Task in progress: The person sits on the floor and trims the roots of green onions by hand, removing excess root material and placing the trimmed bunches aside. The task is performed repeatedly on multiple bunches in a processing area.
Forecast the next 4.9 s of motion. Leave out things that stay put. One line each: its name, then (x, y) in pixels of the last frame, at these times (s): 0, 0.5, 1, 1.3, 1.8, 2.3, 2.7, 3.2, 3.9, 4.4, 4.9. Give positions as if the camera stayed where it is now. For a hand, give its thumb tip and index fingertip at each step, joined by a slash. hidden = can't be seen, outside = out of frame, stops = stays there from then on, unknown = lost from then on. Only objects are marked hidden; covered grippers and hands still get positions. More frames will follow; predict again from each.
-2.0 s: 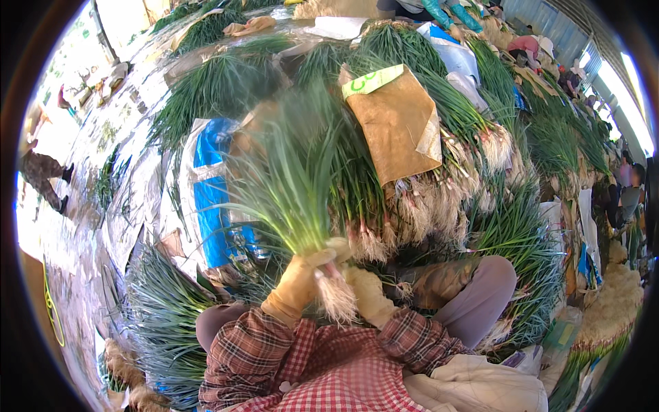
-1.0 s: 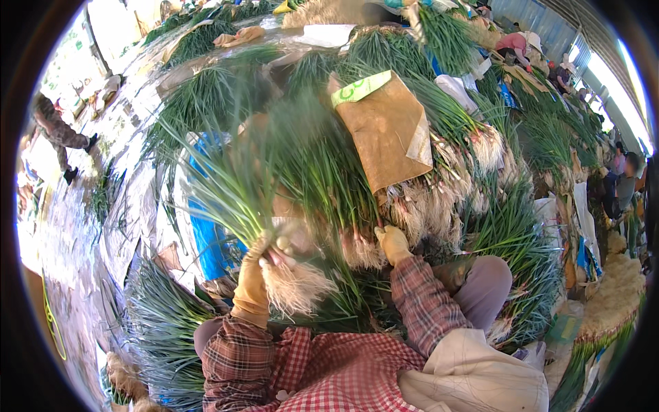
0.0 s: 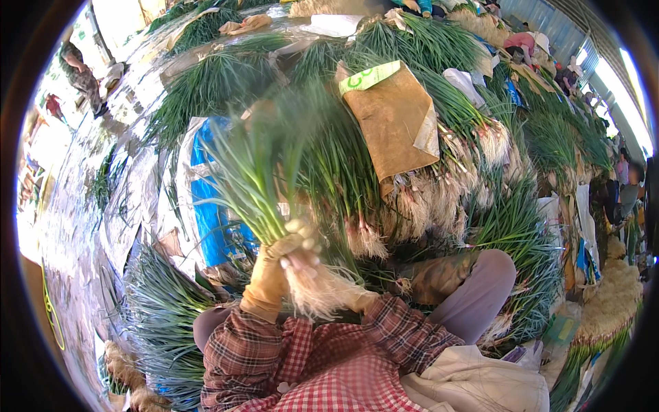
bunch of green onions: (270, 216) (280, 220) (302, 223) (301, 228) (299, 228) (245, 219) (228, 220) (249, 207) (218, 205) (249, 212) (238, 212)
left hand: (291, 236)/(301, 224) (304, 234)/(319, 230) (328, 246)/(335, 248) (329, 253)/(336, 255) (317, 254)/(326, 248) (246, 220)/(256, 224) (230, 218)/(241, 209) (267, 198)/(276, 187) (225, 214)/(240, 207) (264, 227)/(274, 216) (243, 242)/(255, 220)
right hand: (320, 251)/(314, 241) (371, 209)/(376, 209) (334, 278)/(331, 279) (335, 247)/(320, 249) (337, 225)/(316, 232) (310, 323)/(300, 296) (362, 290)/(366, 272) (359, 293)/(362, 282) (346, 221)/(364, 208) (380, 190)/(386, 182) (343, 270)/(348, 256)

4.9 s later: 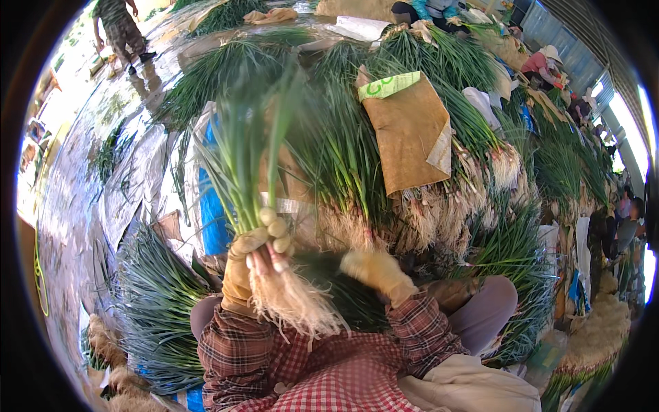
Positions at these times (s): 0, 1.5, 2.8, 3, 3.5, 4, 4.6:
bunch of green onions: (252, 206) (310, 221) (306, 224) (306, 225) (307, 225) (230, 201) (300, 220)
left hand: (255, 237)/(268, 216) (326, 243)/(341, 239) (330, 249)/(340, 244) (330, 250)/(337, 252) (323, 244)/(331, 251) (234, 230)/(260, 186) (327, 236)/(341, 233)
right hand: (344, 274)/(349, 261) (337, 279)/(333, 278) (324, 221)/(313, 233) (330, 238)/(343, 237) (341, 213)/(325, 227) (347, 224)/(360, 232) (361, 238)/(367, 237)

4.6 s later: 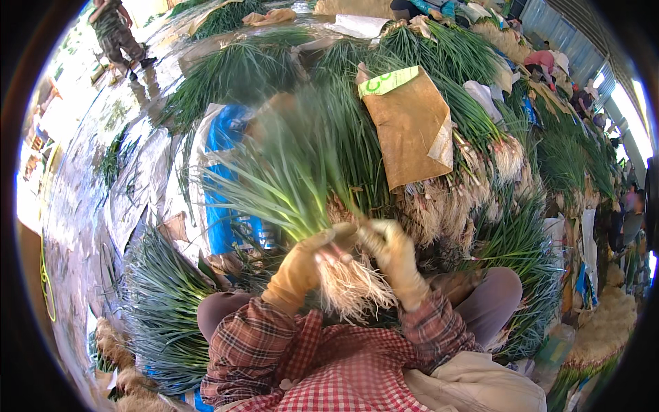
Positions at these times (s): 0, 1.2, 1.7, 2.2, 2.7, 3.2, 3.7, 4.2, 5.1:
bunch of green onions: (304, 216) (292, 215) (311, 227) (306, 228) (284, 203) (289, 181) (88, 288) (191, 323) hidden
left hand: (330, 232)/(345, 229) (308, 230)/(326, 221) (337, 247)/(352, 243) (335, 254)/(338, 263) (315, 207)/(328, 202) (329, 173)/(330, 174) (93, 294)/(98, 263) (197, 321)/(202, 315) (347, 244)/(353, 252)
right hand: (365, 233)/(371, 232) (389, 210)/(393, 209) (350, 224)/(343, 237) (338, 241)/(336, 252) (368, 250)/(360, 247) (456, 293)/(454, 300) (413, 253)/(401, 262) (380, 254)/(380, 261) (364, 248)/(361, 257)

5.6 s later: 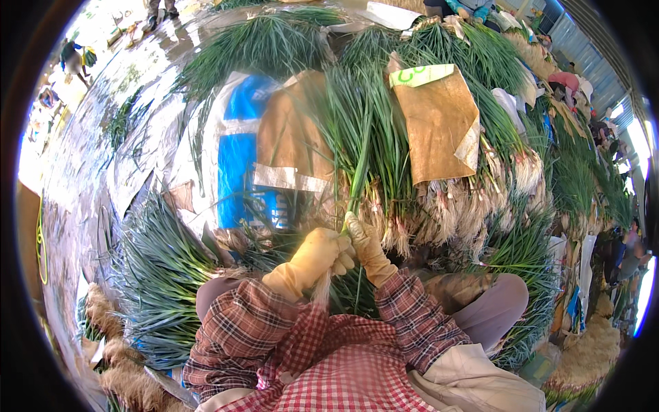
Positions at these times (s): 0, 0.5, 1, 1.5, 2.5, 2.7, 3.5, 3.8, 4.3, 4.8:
bunch of green onions: (354, 201) (283, 140) (307, 173) (320, 179) (296, 173) (302, 168) (346, 200) (305, 168) (298, 165) (318, 178)
left hand: (350, 236)/(355, 250) (287, 160)/(311, 156) (330, 187)/(351, 193) (344, 199)/(359, 207) (321, 186)/(335, 192) (324, 183)/(343, 196) (358, 228)/(367, 243) (315, 185)/(328, 205) (308, 175)/(335, 188) (335, 193)/(354, 204)
right hand: (350, 216)/(341, 227) (327, 246)/(327, 239) (361, 233)/(376, 234) (348, 272)/(360, 254) (373, 255)/(387, 251) (366, 217)/(359, 224) (351, 225)/(333, 230) (345, 291)/(358, 289) (399, 212)/(392, 216) (426, 223)/(420, 225)

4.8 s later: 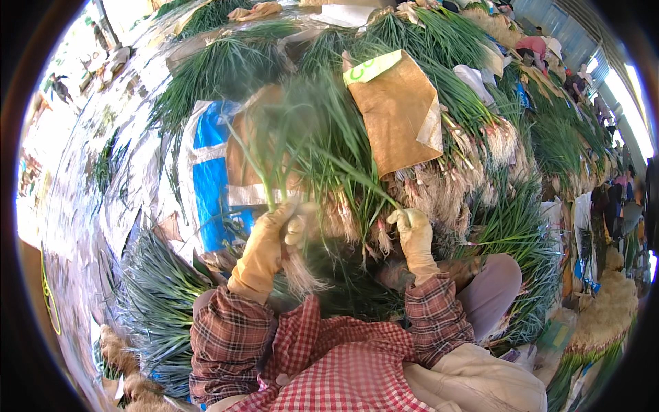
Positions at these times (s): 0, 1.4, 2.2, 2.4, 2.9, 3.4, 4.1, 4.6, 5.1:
bunch of green onions: (275, 191) (305, 199) (294, 204) (291, 208) (247, 179) (316, 214) (165, 170) (240, 186) (267, 198)
left hand: (292, 201)/(315, 208) (304, 239)/(326, 250) (310, 229)/(315, 243) (307, 228)/(313, 240) (287, 202)/(299, 207) (341, 246)/(342, 255) (178, 192)/(185, 173) (232, 203)/(247, 191) (289, 211)/(301, 207)
right hand: (398, 213)/(393, 216) (311, 216)/(289, 215) (305, 215)/(307, 220) (309, 226)/(310, 236) (362, 228)/(371, 231) (341, 236)/(344, 249) (358, 206)/(364, 206) (361, 182)/(380, 178) (359, 214)/(357, 212)

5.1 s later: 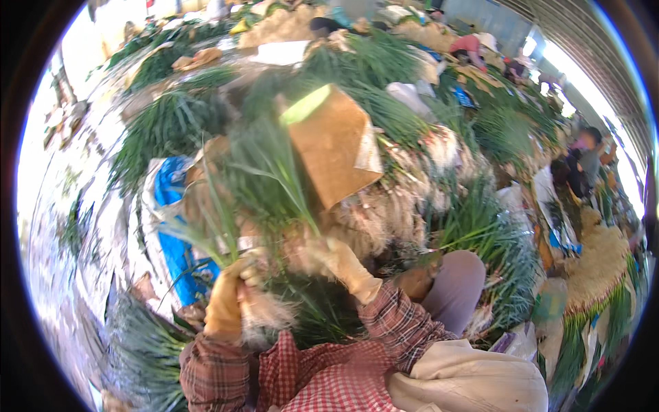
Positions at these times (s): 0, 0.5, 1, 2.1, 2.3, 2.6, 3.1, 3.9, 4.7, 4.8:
bunch of green onions: (227, 247) (260, 249) (258, 248) (266, 249) (246, 251) (199, 244) (200, 242) (194, 250) (201, 246) (208, 249)
single green onion: hidden hidden hidden hidden hidden hidden hidden hidden (281, 182) (292, 204)
left hand: (248, 256)/(259, 250) (284, 271)/(293, 269) (283, 266)/(289, 271) (291, 269)/(298, 278) (270, 261)/(283, 265) (215, 252)/(229, 231) (220, 245)/(232, 232) (205, 260)/(214, 251) (213, 252)/(218, 236) (222, 254)/(228, 244)
right hand: (313, 247)/(311, 246) (318, 291)/(322, 292) (284, 245)/(289, 256) (289, 258)/(293, 262) (303, 285)/(305, 294) (313, 251)/(323, 251) (319, 227)/(318, 234) (324, 268)/(331, 266) (324, 208)/(317, 213) (318, 241)/(322, 242)

